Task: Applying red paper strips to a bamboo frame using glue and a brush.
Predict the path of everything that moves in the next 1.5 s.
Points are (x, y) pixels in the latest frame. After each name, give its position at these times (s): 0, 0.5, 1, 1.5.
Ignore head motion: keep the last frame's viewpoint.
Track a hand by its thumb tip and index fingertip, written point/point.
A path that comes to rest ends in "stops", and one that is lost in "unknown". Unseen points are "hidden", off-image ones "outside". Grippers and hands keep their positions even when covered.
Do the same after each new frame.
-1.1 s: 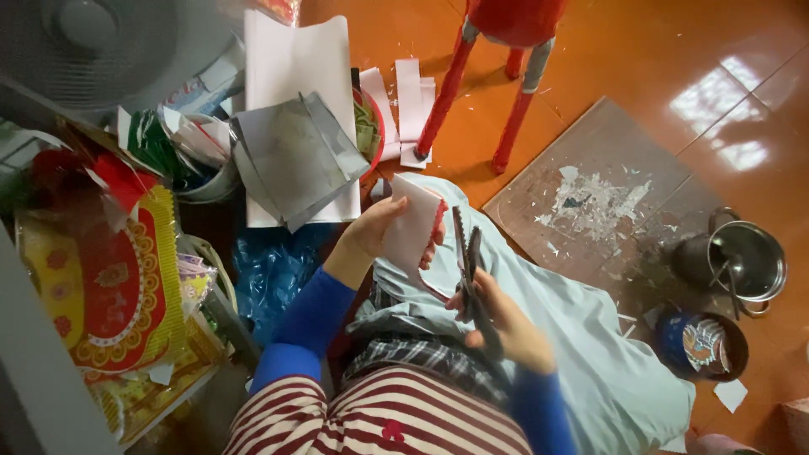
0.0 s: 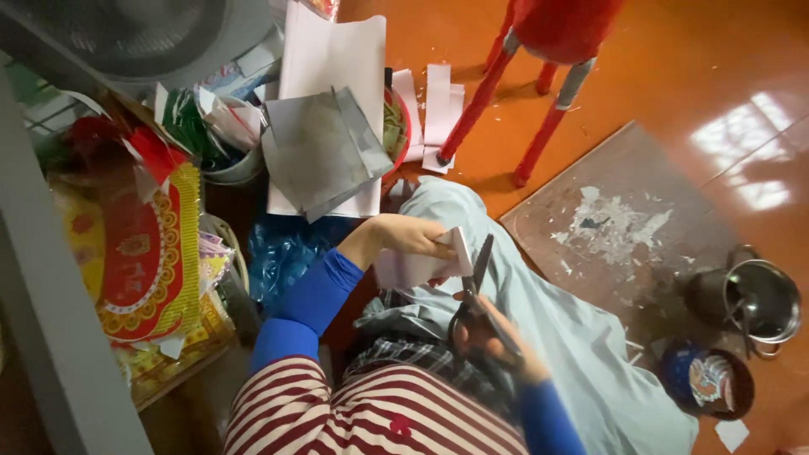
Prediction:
left hand: (456, 263)/(455, 272) (461, 265)/(458, 275) (464, 276)/(463, 286) (471, 275)/(467, 287)
right hand: (493, 332)/(454, 300) (495, 353)/(456, 301) (482, 349)/(458, 301) (481, 345)/(470, 299)

